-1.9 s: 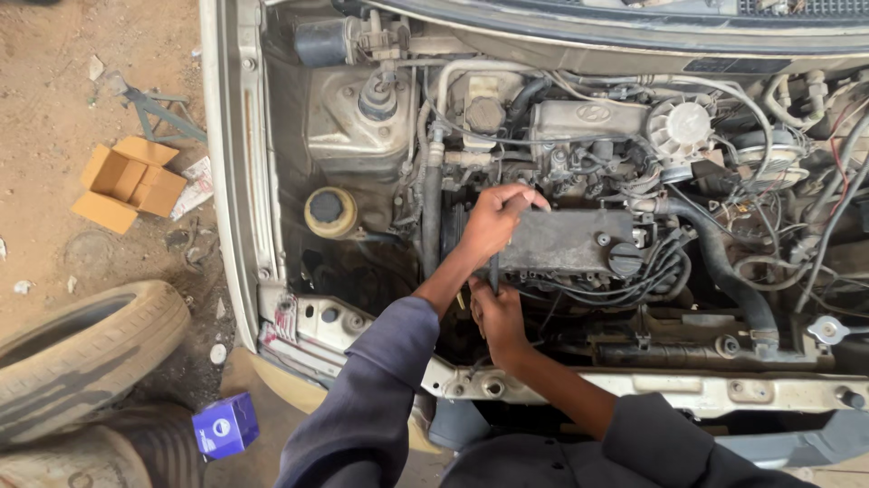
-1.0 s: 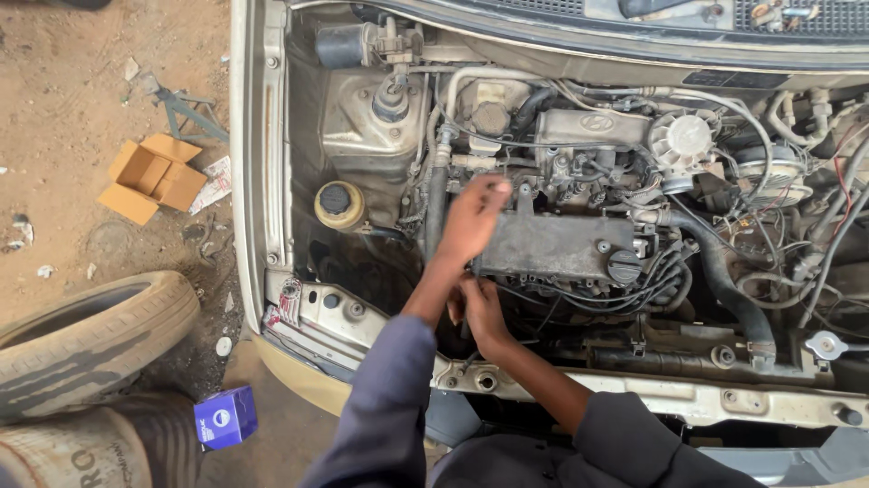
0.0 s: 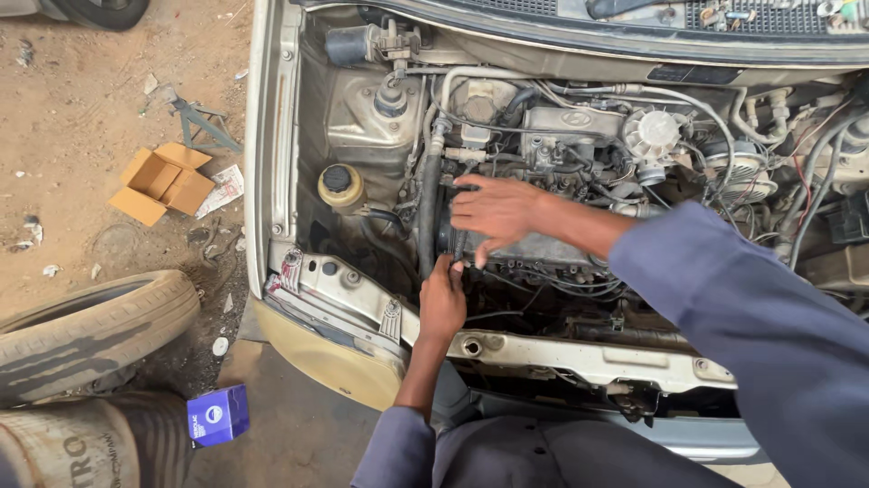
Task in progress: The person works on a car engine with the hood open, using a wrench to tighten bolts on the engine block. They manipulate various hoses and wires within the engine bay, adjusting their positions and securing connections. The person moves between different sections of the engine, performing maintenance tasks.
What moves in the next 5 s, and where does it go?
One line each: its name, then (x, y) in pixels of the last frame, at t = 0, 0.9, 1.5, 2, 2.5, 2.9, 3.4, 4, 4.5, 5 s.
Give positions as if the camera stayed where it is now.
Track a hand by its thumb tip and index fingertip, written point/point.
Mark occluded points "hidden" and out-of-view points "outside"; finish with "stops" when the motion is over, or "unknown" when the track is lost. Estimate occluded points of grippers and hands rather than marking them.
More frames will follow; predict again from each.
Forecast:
black T-handle socket wrench: (458, 251) (457, 249) (456, 249) (452, 251) (451, 249) (461, 248) (472, 281) (463, 171) (469, 180) (468, 182)
left hand: (456, 263)/(455, 261) (451, 254)/(454, 247) (446, 254)/(448, 249) (443, 254)/(438, 256) (442, 251)/(437, 252) (450, 255)/(444, 258) (465, 290)/(452, 299) (452, 174)/(446, 181) stops
right hand: (478, 269)/(459, 221) (467, 264)/(471, 227) (462, 266)/(476, 226) (455, 264)/(476, 230) (454, 264)/(475, 231) (461, 264)/(473, 229) (474, 301)/(486, 262) (468, 189)/(481, 160) (477, 192)/(488, 177) (472, 195)/(488, 181)

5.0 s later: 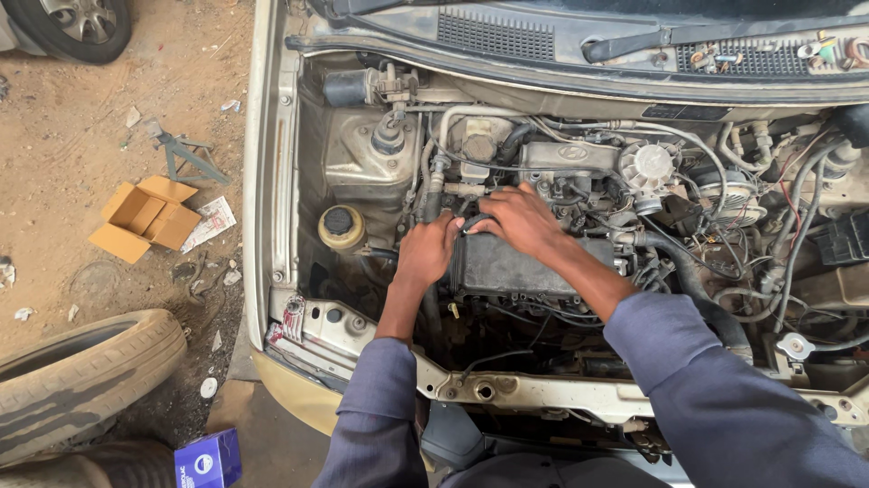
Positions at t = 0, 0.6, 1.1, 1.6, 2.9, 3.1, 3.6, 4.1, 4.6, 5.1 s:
black T-handle socket wrench: (471, 222) (481, 204) (496, 196) (482, 201) (493, 194) (491, 198) (481, 202) stops
left hand: (460, 219)/(452, 223) (465, 181)/(462, 163) (494, 226)/(472, 210) (496, 247)/(477, 224) (458, 207)/(455, 194) (502, 235)/(481, 212) (473, 214)/(457, 194) (466, 229)/(463, 201) (451, 219)/(430, 207) (495, 243)/(466, 210)
right hand: (475, 235)/(490, 220) (478, 217)/(503, 219) (485, 189)/(477, 216) (470, 202)/(495, 209) (490, 190)/(511, 204) (489, 184)/(499, 213) (495, 210)/(502, 190) (494, 205)/(479, 190) (491, 209)/(529, 215) (489, 197)/(497, 196)

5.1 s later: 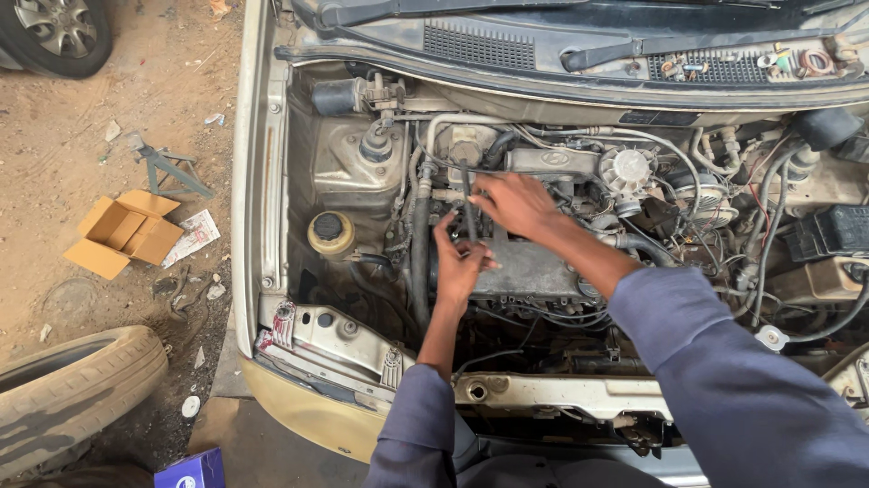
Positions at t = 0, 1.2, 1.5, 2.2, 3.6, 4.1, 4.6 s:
left hand: (483, 247)/(453, 216) (445, 236)/(455, 229) (423, 229)/(418, 219) (426, 245)/(441, 241) (487, 243)/(462, 221) (454, 240)/(432, 217) (461, 256)/(450, 236)
right hand: (476, 202)/(483, 202) (484, 225)/(467, 209) (473, 208)/(477, 181) (472, 212)/(492, 199) (465, 197)/(479, 224) (474, 215)/(470, 190) (475, 215)/(452, 197)

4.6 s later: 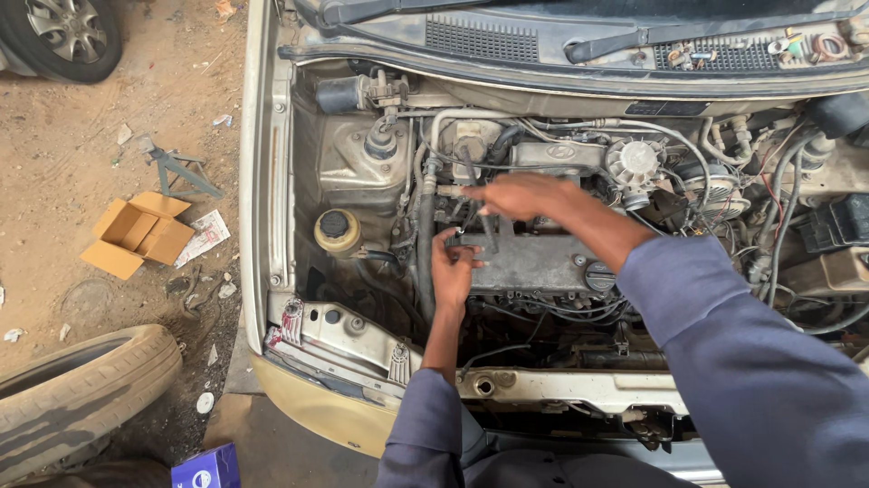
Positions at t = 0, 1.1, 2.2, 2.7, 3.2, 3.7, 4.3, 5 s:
black T-handle socket wrench: (481, 203) (473, 210) (478, 194) (464, 208) (473, 205) (477, 210) (465, 195) (473, 206)
left hand: (467, 252)/(456, 232) (464, 265)/(466, 252) (465, 277)/(467, 266) (464, 283)/(467, 272) (466, 282)/(469, 272) (476, 272)/(476, 257) (448, 258)/(450, 248) (453, 277)/(458, 270)
right hand: (481, 210)/(457, 192) (507, 197)/(464, 211) (500, 186)/(470, 181) (477, 210)/(495, 195) (466, 186)/(488, 208) (482, 204)/(456, 193) (459, 207)/(485, 205) (481, 208)/(486, 198)

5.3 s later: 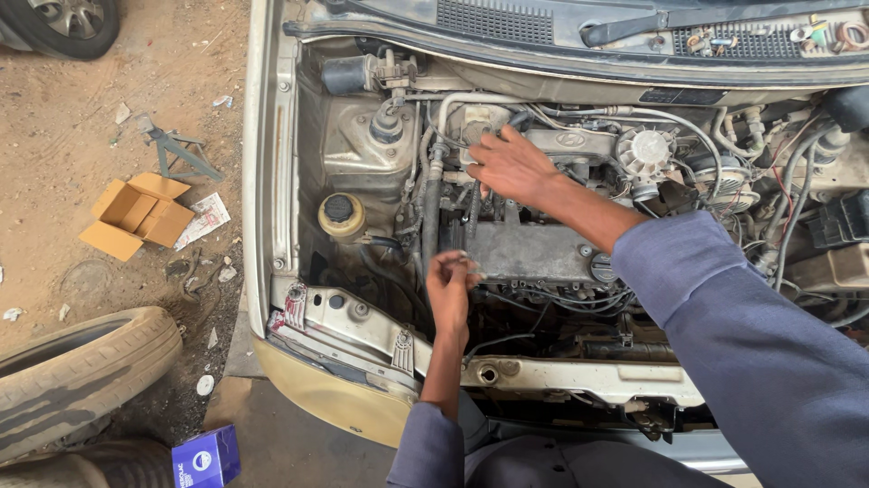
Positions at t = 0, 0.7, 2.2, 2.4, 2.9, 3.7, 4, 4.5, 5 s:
black T-handle socket wrench: (478, 191) (477, 192) (473, 177) (490, 175) (466, 185) (462, 193) (463, 192) (465, 189) (477, 151)
left hand: (462, 260)/(461, 250) (472, 212)/(472, 202) (454, 203)/(453, 191) (472, 186)/(471, 187) (447, 191)/(444, 186) (446, 192)/(444, 187) (447, 190)/(442, 187) (446, 187)/(444, 184) (471, 168)/(455, 141)
right hand: (488, 194)/(483, 175) (486, 198)/(484, 183) (473, 193)/(492, 179) (488, 188)/(505, 179) (461, 195)/(478, 186) (454, 203)/(470, 193) (450, 201)/(471, 194) (452, 199)/(472, 189) (476, 165)/(504, 166)

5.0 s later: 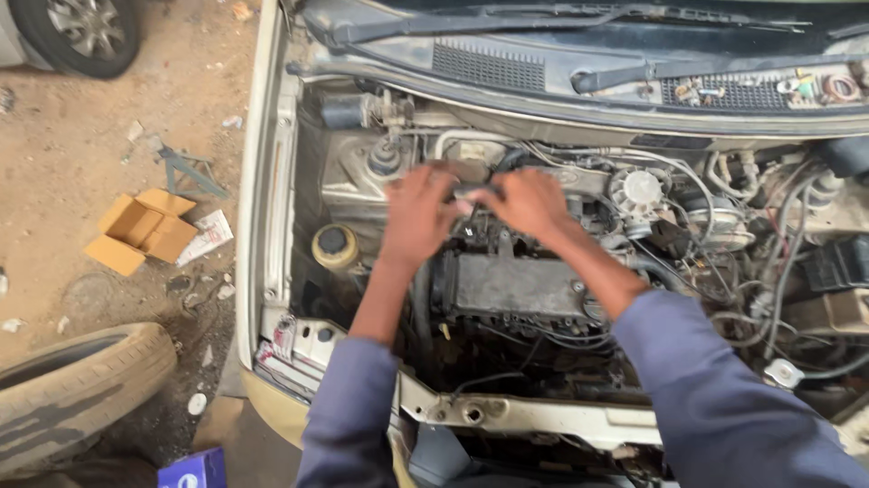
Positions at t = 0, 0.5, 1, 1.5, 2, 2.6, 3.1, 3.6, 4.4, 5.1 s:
black T-handle socket wrench: (471, 191) (590, 235) (615, 238) (612, 198) (593, 256) (585, 273) (569, 288) (555, 301) (531, 321) (538, 334)
left hand: (464, 209)/(448, 182) (381, 334)/(366, 315) (430, 363)/(412, 340) (426, 408)/(409, 389) (420, 427)/(402, 407) (449, 438)/(427, 417) (456, 433)/(433, 412) (459, 417)/(441, 396) (483, 391)/(466, 369) (548, 345)/(536, 323)
right hand: (470, 203)/(498, 204) (571, 236)/(598, 239) (602, 241)/(623, 242) (609, 212)/(630, 218) (582, 263)/(599, 271) (578, 282)/(589, 275) (560, 299)/(570, 282) (550, 312)/(559, 293) (534, 327)/(539, 311) (518, 367)/(509, 345)

